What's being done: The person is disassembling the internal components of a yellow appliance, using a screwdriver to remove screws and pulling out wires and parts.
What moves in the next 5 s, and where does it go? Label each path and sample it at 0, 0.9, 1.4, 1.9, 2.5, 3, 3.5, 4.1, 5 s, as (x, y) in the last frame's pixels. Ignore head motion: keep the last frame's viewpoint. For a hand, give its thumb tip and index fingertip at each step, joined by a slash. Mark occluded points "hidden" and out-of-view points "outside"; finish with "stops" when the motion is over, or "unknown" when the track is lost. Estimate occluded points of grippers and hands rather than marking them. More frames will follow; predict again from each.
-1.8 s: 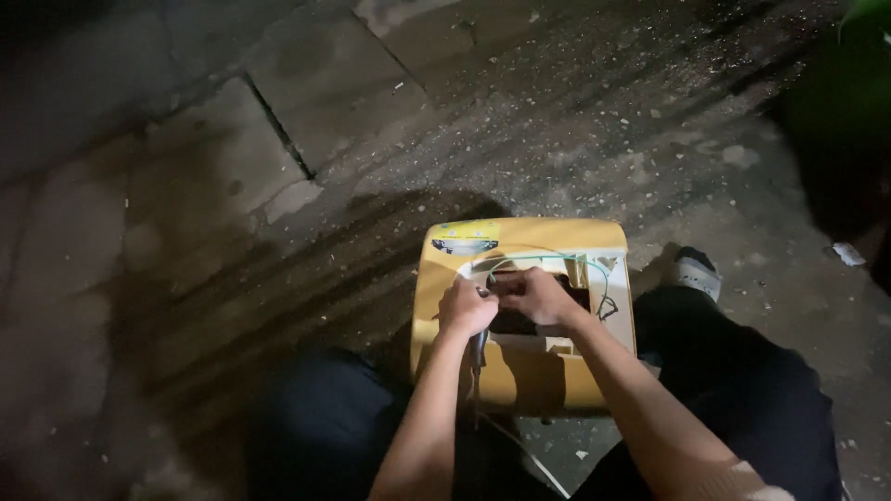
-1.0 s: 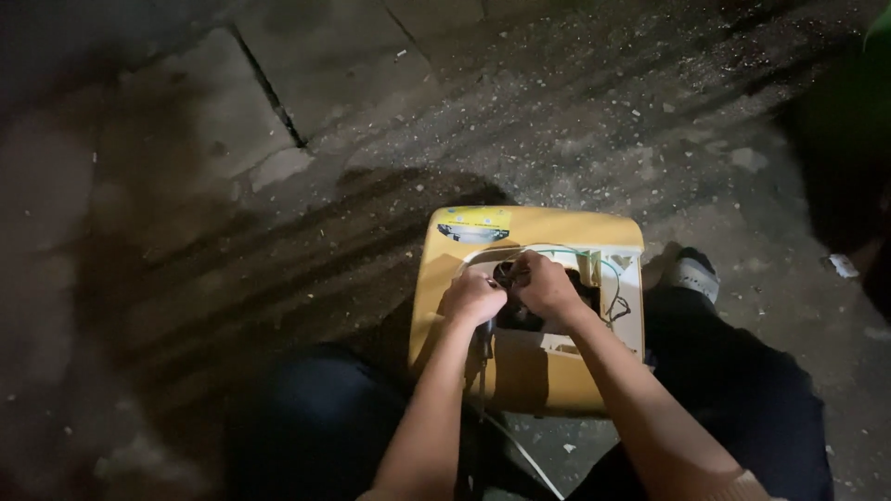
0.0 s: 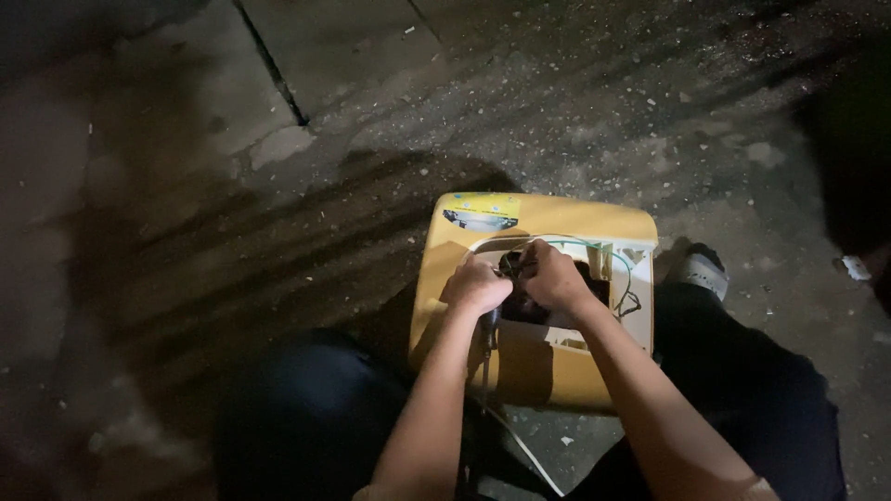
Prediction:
black-handled screwdriver: (489, 334) (491, 330) (491, 325) (507, 242) (517, 259) hidden hidden hidden hidden
thin green wire: (574, 241) (568, 236) (571, 237) (568, 240) (574, 242) (576, 242) (571, 245) (591, 252) (589, 254)
left hand: (504, 281)/(490, 278) (507, 274)/(501, 278) (501, 271)/(497, 275) (525, 205)/(503, 210) (526, 240)/(516, 233) (527, 237)/(500, 227) (513, 267)/(542, 238) (529, 255)/(530, 229) (536, 245)/(518, 224)
right hand: (526, 278)/(525, 262) (518, 295)/(527, 285) (515, 287)/(517, 284) (509, 289)/(518, 291) (511, 287)/(519, 288) (509, 288)/(519, 290) (510, 299)/(520, 286) (518, 289)/(524, 270) (516, 273)/(521, 263)

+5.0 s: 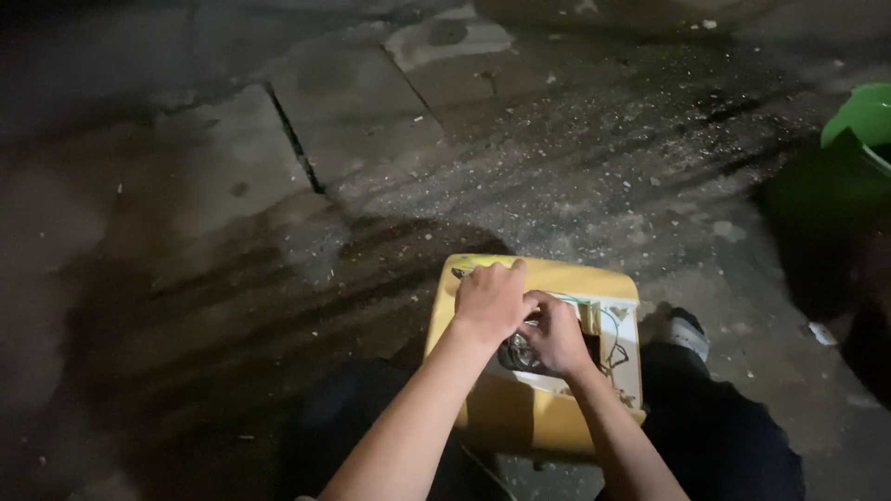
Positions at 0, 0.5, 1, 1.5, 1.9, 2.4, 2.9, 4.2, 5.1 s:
left hand: (530, 293)/(513, 274) (529, 289)/(496, 281) (523, 288)/(537, 284) (533, 293)/(522, 292) (535, 293)/(508, 296) (530, 281)/(520, 277) (536, 297)/(518, 277) (524, 298)/(501, 294) (520, 283)/(502, 290)
right hand: (512, 319)/(516, 310) (517, 326)/(514, 311) (518, 325)/(511, 303) (521, 324)/(526, 309) (515, 332)/(513, 323) (538, 330)/(519, 290) (524, 311)/(528, 316) (525, 316)/(524, 317) (513, 325)/(527, 325)

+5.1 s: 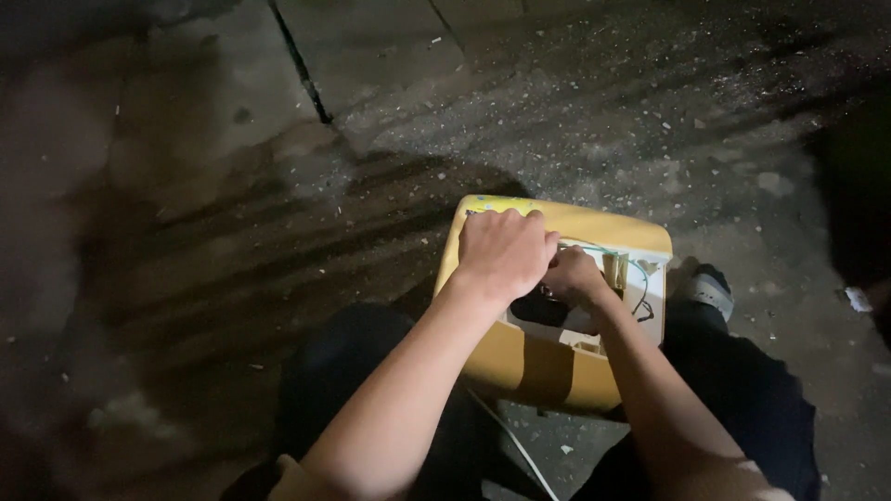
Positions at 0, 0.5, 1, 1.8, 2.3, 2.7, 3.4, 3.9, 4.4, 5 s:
left hand: (548, 231)/(526, 239) (542, 241)/(525, 220) (548, 234)/(528, 221) (546, 245)/(552, 243) (559, 230)/(544, 209) (563, 238)/(552, 212) (577, 253)/(600, 207) (585, 239)/(570, 210) (568, 242)/(562, 221) (560, 248)/(594, 210)

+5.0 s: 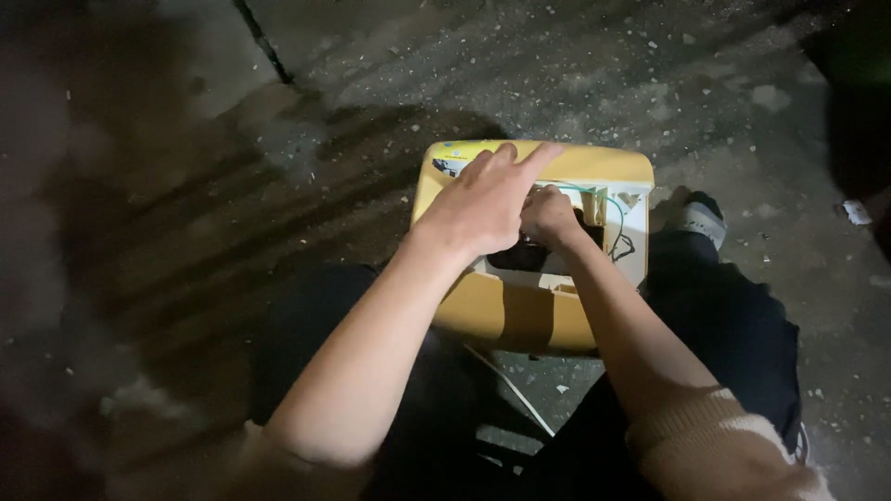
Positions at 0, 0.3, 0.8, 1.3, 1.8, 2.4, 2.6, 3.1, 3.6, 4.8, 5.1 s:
thin green wire: (572, 186) (577, 188) (570, 193) (561, 195) (559, 205) (558, 206) (564, 203) (562, 199) (563, 205) (555, 203) (555, 190)
left hand: (521, 196)/(554, 153) (530, 196)/(552, 161) (513, 211)/(533, 166) (523, 213)/(523, 179) (508, 225)/(519, 190) (510, 220)/(501, 184) (489, 219)/(485, 192) (498, 213)/(502, 182) (511, 222)/(517, 184) (492, 212)/(506, 190) (502, 217)/(485, 206)
right hand: (514, 224)/(521, 226) (514, 225)/(521, 226) (516, 226)/(516, 226) (506, 230)/(519, 233) (499, 233)/(506, 236) (502, 230)/(501, 233) (504, 225)/(504, 230) (494, 227)/(495, 232) (497, 233)/(511, 229) (490, 226)/(496, 231) (494, 223)/(503, 227)

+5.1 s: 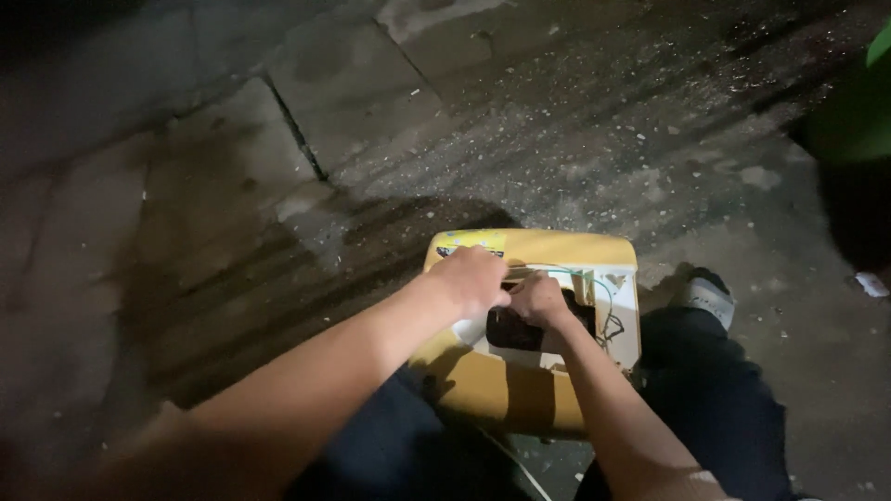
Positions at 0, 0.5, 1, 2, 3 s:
left hand: (506, 300)/(491, 288) (495, 289)/(492, 264) (506, 292)/(483, 267) (503, 282)/(509, 289) (488, 301)/(455, 287)

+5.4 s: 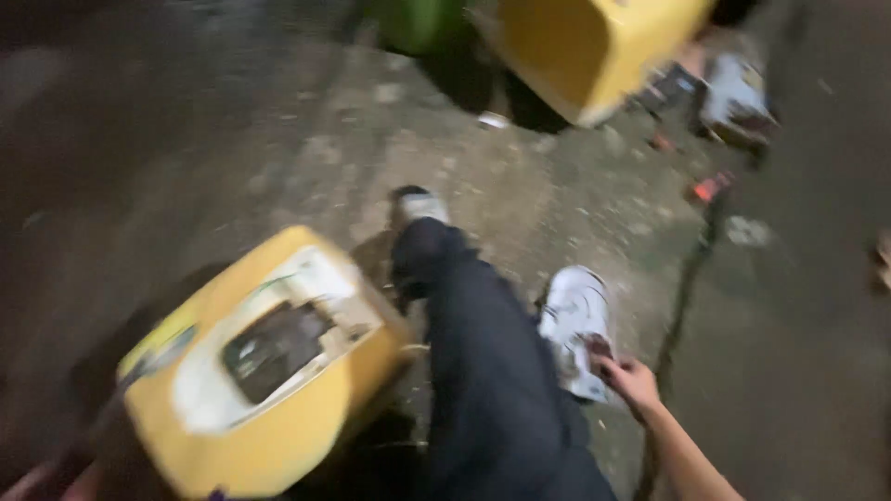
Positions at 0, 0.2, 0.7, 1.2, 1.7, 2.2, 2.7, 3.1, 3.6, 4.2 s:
black-handled screwdriver: hidden (94, 419) outside (64, 475) (92, 460) (69, 461) (70, 462) (62, 461) (51, 458) (39, 465)
dark plastic appliance part: (597, 348) (627, 370) (646, 322) (289, 334) (307, 329) (289, 332) (286, 335) (291, 331) (283, 336) (282, 335)
left hand: (94, 462)/(68, 440) (96, 447)/(62, 423) outside outside outside (56, 497)/outside (55, 500)/(31, 497) (49, 496)/(26, 498) (39, 495)/(14, 498) (31, 496)/outside
right hand: (602, 361)/(606, 378) (649, 357)/(627, 366) (653, 315)/(677, 323) (294, 335)/(271, 303) (305, 322)/(293, 313) (324, 333)/(271, 310) (311, 322)/(282, 310) (315, 320)/(291, 296) (298, 352)/(295, 341) (308, 359)/(295, 355)

